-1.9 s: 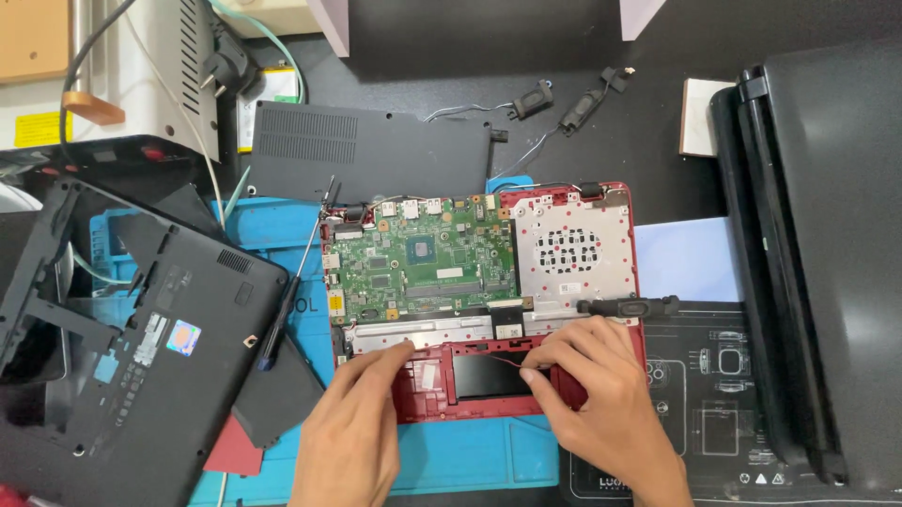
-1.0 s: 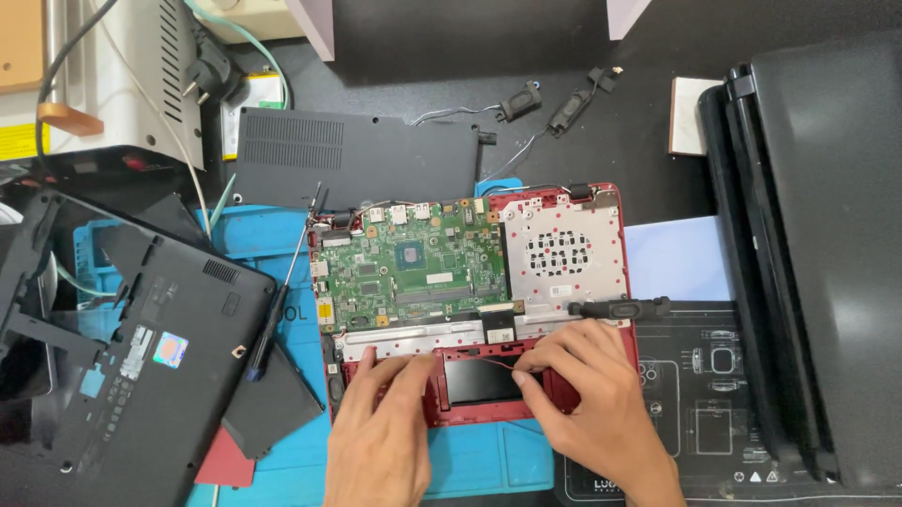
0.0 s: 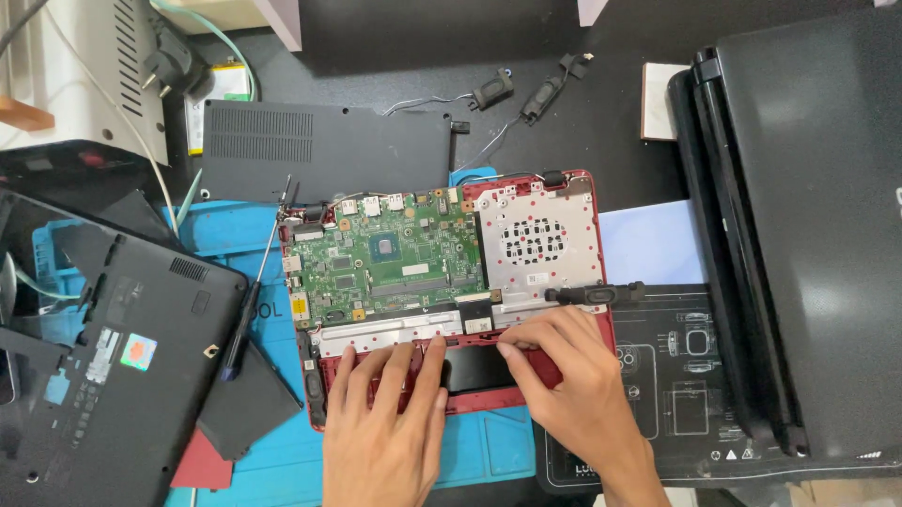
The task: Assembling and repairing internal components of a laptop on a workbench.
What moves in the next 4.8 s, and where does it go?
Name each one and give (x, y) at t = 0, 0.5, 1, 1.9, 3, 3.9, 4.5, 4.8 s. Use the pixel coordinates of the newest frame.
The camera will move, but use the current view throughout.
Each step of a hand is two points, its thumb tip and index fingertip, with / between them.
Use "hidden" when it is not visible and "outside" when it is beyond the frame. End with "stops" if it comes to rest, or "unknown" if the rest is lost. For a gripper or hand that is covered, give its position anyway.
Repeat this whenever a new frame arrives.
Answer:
left hand: (440, 394)/(436, 341) (467, 401)/(449, 338) (487, 405)/(471, 343) (456, 390)/(463, 339) (437, 388)/(455, 341) (429, 392)/(457, 331) (453, 398)/(470, 335) (454, 401)/(465, 335)
right hand: (509, 348)/(511, 339) (511, 343)/(514, 333) (514, 345)/(510, 330) (536, 364)/(499, 339) (535, 381)/(492, 334) (557, 388)/(515, 346) (515, 356)/(512, 333) (516, 360)/(502, 335)

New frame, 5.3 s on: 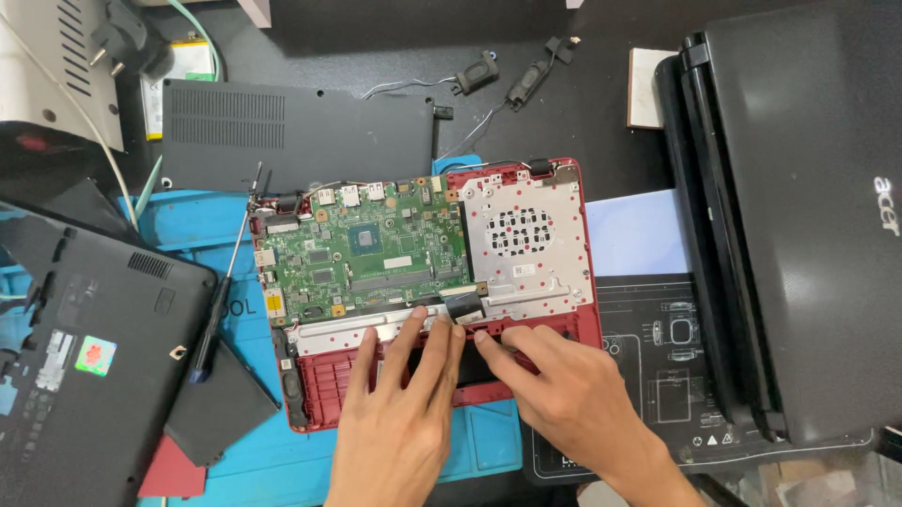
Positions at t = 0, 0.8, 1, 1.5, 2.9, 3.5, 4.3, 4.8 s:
left hand: (444, 392)/(450, 324) (443, 395)/(454, 329) (448, 393)/(457, 325) (455, 397)/(462, 326) (475, 383)/(494, 314) (486, 385)/(510, 318) (518, 388)/(519, 323) (545, 389)/(541, 330)
right hand: (521, 374)/(487, 335) (509, 388)/(482, 335) (502, 364)/(488, 332) (531, 335)/(523, 317) (553, 366)/(528, 322) (561, 366)/(548, 333) (600, 336)/(630, 291) (588, 348)/(620, 300)

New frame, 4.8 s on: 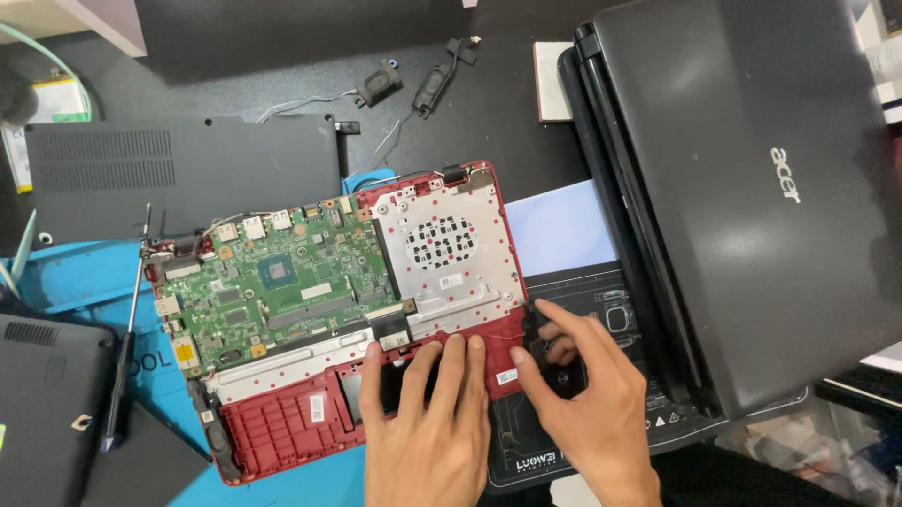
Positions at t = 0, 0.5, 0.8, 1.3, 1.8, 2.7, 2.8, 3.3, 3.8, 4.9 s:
left hand: (480, 397)/(469, 340) (500, 384)/(490, 329) (514, 391)/(493, 332) (522, 384)/(495, 331) (518, 376)/(493, 328) (512, 381)/(491, 335) (514, 381)/(491, 331) (515, 375)/(488, 330) (512, 377)/(487, 329) (504, 380)/(489, 330)
right hand: (519, 350)/(543, 299) (526, 339)/(546, 302) (526, 337)/(547, 304) (516, 328)/(538, 301) (539, 338)/(547, 308) (538, 342)/(544, 320) (537, 341)/(543, 320) (531, 337)/(537, 317) (525, 335)/(532, 315) (530, 327)/(542, 305)

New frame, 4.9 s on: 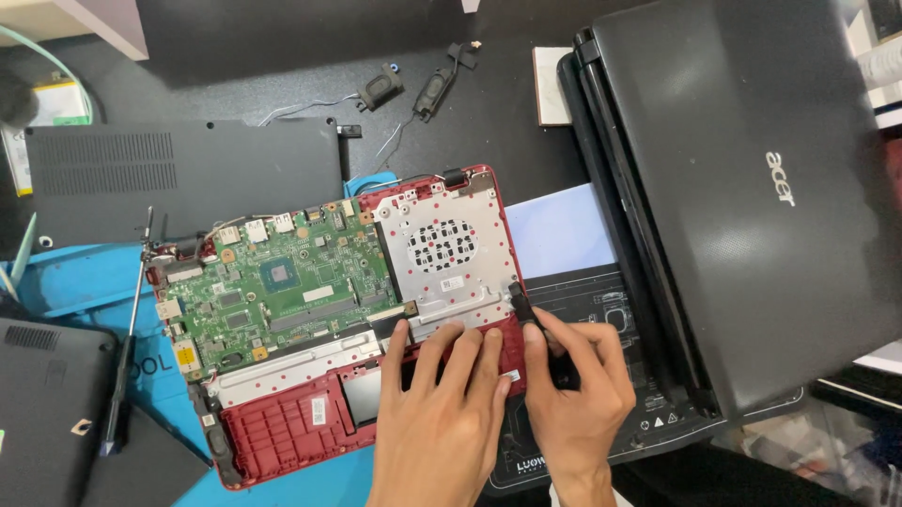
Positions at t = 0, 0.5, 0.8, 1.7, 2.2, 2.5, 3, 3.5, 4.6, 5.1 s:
left hand: (505, 382)/(490, 332) (502, 383)/(488, 334) (501, 384)/(490, 334) (502, 381)/(491, 333) (503, 382)/(492, 332) (502, 382)/(491, 333) (500, 381)/(492, 333) (497, 383)/(492, 334) (473, 426)/(467, 372) (485, 434)/(463, 386)
right hand: (530, 329)/(542, 307) (531, 329)/(543, 311) (533, 333)/(539, 315) (535, 331)/(539, 323) (537, 331)/(540, 324) (535, 329)/(539, 325) (532, 325)/(538, 328) (533, 326)/(536, 334) (526, 335)/(529, 307) (518, 336)/(518, 315)

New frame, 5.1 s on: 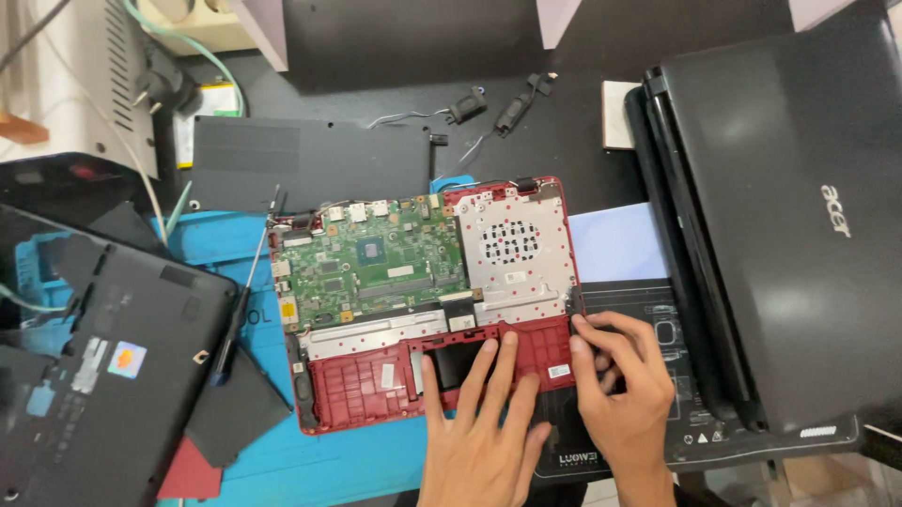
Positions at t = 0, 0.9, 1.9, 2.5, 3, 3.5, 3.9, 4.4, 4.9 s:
left hand: (540, 427)/(522, 379) (460, 411)/(432, 383) (399, 434)/(377, 415) (424, 426)/(391, 395) (435, 425)/(405, 392) (435, 415)/(411, 358) (445, 397)/(429, 342) (449, 395)/(428, 339) (461, 384)/(440, 335)
right hand: (577, 340)/(579, 319) (566, 341)/(575, 317) (447, 375)/(424, 338) (437, 376)/(419, 341) (446, 376)/(423, 340) (449, 374)/(429, 335) (473, 374)/(458, 334) (486, 374)/(475, 331) (543, 378)/(543, 346)

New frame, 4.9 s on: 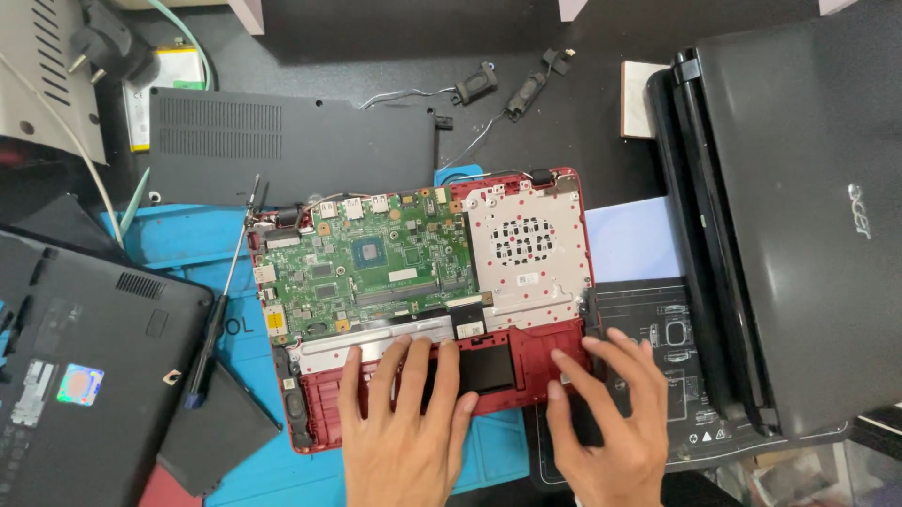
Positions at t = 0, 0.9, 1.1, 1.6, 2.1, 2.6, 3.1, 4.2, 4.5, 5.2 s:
left hand: (469, 395)/(447, 343) (453, 400)/(436, 344) (459, 394)/(444, 343) (427, 416)/(408, 360) (419, 410)/(391, 354) (404, 430)/(372, 372) (389, 433)/(360, 378) (300, 397)/(283, 370) (302, 395)/(286, 367) (279, 364)/(265, 341)
right hand: (555, 386)/(558, 354) (543, 377)/(520, 327) (536, 380)/(514, 325) (528, 382)/(466, 339) (512, 390)/(457, 340) (474, 406)/(468, 341) (459, 426)/(458, 348) (601, 323)/(601, 283) (591, 326)/(598, 282) (565, 201)/(586, 142)

